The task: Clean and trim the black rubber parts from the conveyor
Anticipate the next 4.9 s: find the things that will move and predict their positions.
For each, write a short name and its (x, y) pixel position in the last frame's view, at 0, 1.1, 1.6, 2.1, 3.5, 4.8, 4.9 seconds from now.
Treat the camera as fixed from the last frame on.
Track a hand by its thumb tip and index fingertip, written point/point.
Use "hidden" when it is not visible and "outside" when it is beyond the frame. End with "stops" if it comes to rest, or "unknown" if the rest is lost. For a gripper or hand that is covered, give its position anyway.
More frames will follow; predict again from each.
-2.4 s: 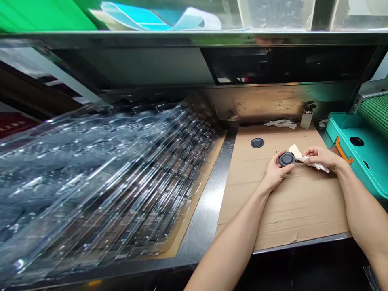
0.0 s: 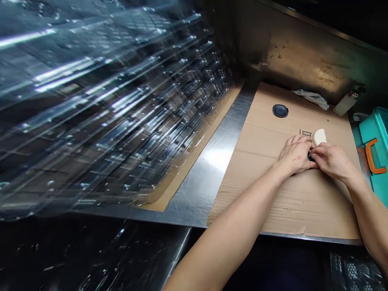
black rubber disc: (311, 154) (312, 155) (315, 154) (315, 152) (323, 146) (309, 147) (308, 147)
small white cloth: (313, 151) (313, 150) (342, 146) (336, 155) (337, 154) (316, 148) (309, 152)
left hand: (316, 163)/(314, 151) (317, 163)/(315, 150) (317, 166)/(315, 151) (315, 163)/(315, 145) (327, 157)/(319, 140) (306, 136)/(317, 141) (307, 135)/(317, 140)
right hand: (314, 154)/(312, 160) (314, 153)/(312, 158) (335, 142)/(333, 142) (336, 144)/(335, 144) (336, 142)/(326, 142) (315, 153)/(309, 154) (313, 153)/(308, 154)

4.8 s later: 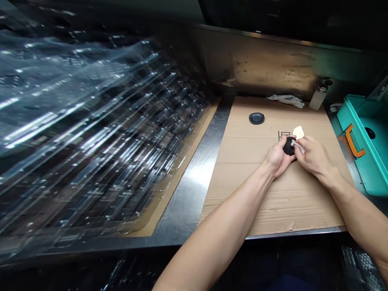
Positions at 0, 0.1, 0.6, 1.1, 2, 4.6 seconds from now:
small white cloth: (295, 145) (290, 150) (292, 147) (323, 132) hidden (326, 153)
right hand: (295, 150)/(291, 152) (293, 151)/(290, 152) (294, 151)/(291, 152) (321, 128)/(318, 129) (333, 78)/(330, 77) unknown

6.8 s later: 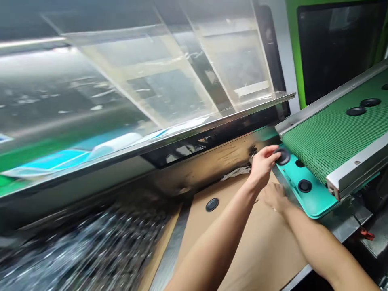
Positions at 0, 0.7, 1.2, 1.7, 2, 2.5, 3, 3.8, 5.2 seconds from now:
black rubber disc: (283, 156) (227, 213) (228, 215) (229, 213) (230, 215) (229, 218) (229, 218) (230, 214) (226, 213)
cream half-round sponge: hidden (239, 193) (226, 209) (231, 203) (234, 198) (231, 220) (231, 223) (239, 211) (234, 207)
left hand: (280, 154)/(278, 147) (223, 206)/(230, 201) (227, 203)/(235, 202) (225, 205)/(233, 203) (225, 204)/(234, 201) (231, 207)/(236, 202) (232, 207)/(238, 202) (224, 208)/(231, 200) (222, 206)/(231, 196)
right hand: (264, 190)/(266, 189) (243, 202)/(243, 196) (235, 218)/(233, 210) (239, 218)/(235, 210) (242, 207)/(239, 200) (237, 214)/(236, 211) (240, 212)/(242, 213) (243, 204)/(251, 202) (263, 191)/(269, 192)

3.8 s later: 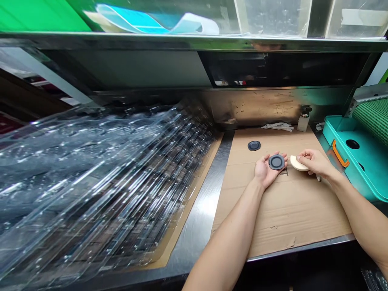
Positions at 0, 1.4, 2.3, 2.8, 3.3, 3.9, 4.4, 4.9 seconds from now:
black rubber disc: (276, 162) (276, 160) (282, 161) (280, 162) (282, 164) (280, 166) (282, 168) (289, 176)
small white cloth: (318, 177) (316, 167) (284, 169) (305, 155) (297, 152) (304, 151) (294, 165) (293, 167)
left hand: (270, 155)/(278, 152) (271, 153)/(279, 148) (280, 157)/(287, 156) (271, 157)/(283, 153) (274, 156)/(289, 155) (275, 158)/(289, 160) (276, 159)/(291, 163) (284, 155)/(297, 174)
right hand: (295, 159)/(298, 161) (311, 157)/(315, 160) (281, 166)/(279, 168) (306, 150)/(304, 152) (301, 152)/(300, 153) (305, 147)/(305, 149) (291, 161)/(289, 162) (290, 165)/(291, 170)

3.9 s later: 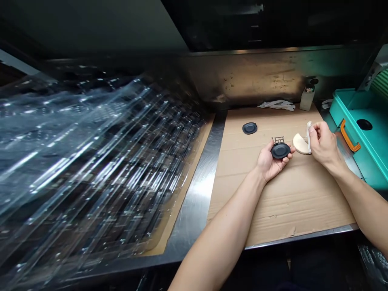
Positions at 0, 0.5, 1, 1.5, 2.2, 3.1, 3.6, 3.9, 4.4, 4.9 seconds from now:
black rubber disc: (280, 150) (282, 153) (290, 162) (291, 164) (286, 157) (289, 164) (291, 164) (291, 163) (278, 153) (283, 154)
small white cloth: (309, 134) (296, 150) (295, 153) (299, 155) (296, 152) (297, 156) (297, 154) (298, 154) (303, 146) (301, 148)
left hand: (274, 142)/(290, 144) (275, 143)/(292, 147) (285, 138)/(299, 161) (289, 141)/(299, 164) (284, 146)/(296, 155) (289, 149)/(297, 160) (289, 146)/(297, 162) (290, 146)/(298, 163) (276, 146)/(291, 149) (277, 143)/(294, 149)
right hand: (310, 129)/(309, 132) (292, 145)/(290, 147) (292, 151)/(292, 155) (293, 153)/(295, 159) (292, 150)/(287, 153) (293, 154)/(292, 157) (293, 154)/(292, 157) (294, 154)/(292, 158) (299, 137)/(296, 137) (293, 141)/(296, 144)

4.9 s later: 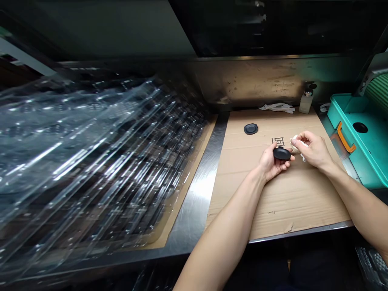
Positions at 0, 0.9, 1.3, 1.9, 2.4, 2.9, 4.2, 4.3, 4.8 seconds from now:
black rubber disc: (282, 154) (281, 149) (280, 150) (277, 148) (276, 145) (275, 145) (288, 149) (287, 148) (278, 150)
small white cloth: (299, 147) (288, 154) (292, 151) (324, 145) stops
cream half-round sponge: (295, 141) (295, 141) (295, 141) (295, 141) (279, 144) (284, 145) (296, 144) stops
left hand: (277, 143)/(293, 150) (270, 135)/(284, 145) (268, 134)/(283, 144) (265, 135)/(282, 141) (271, 139)/(281, 137) (269, 138)/(280, 137) (300, 154)/(282, 128) (300, 155)/(280, 127) (286, 149)/(281, 145)
right hand: (292, 141)/(295, 144) (287, 156)/(280, 154) (286, 156)/(281, 154) (301, 142)/(305, 136) (282, 154)/(278, 146) (286, 154)/(282, 140) unknown

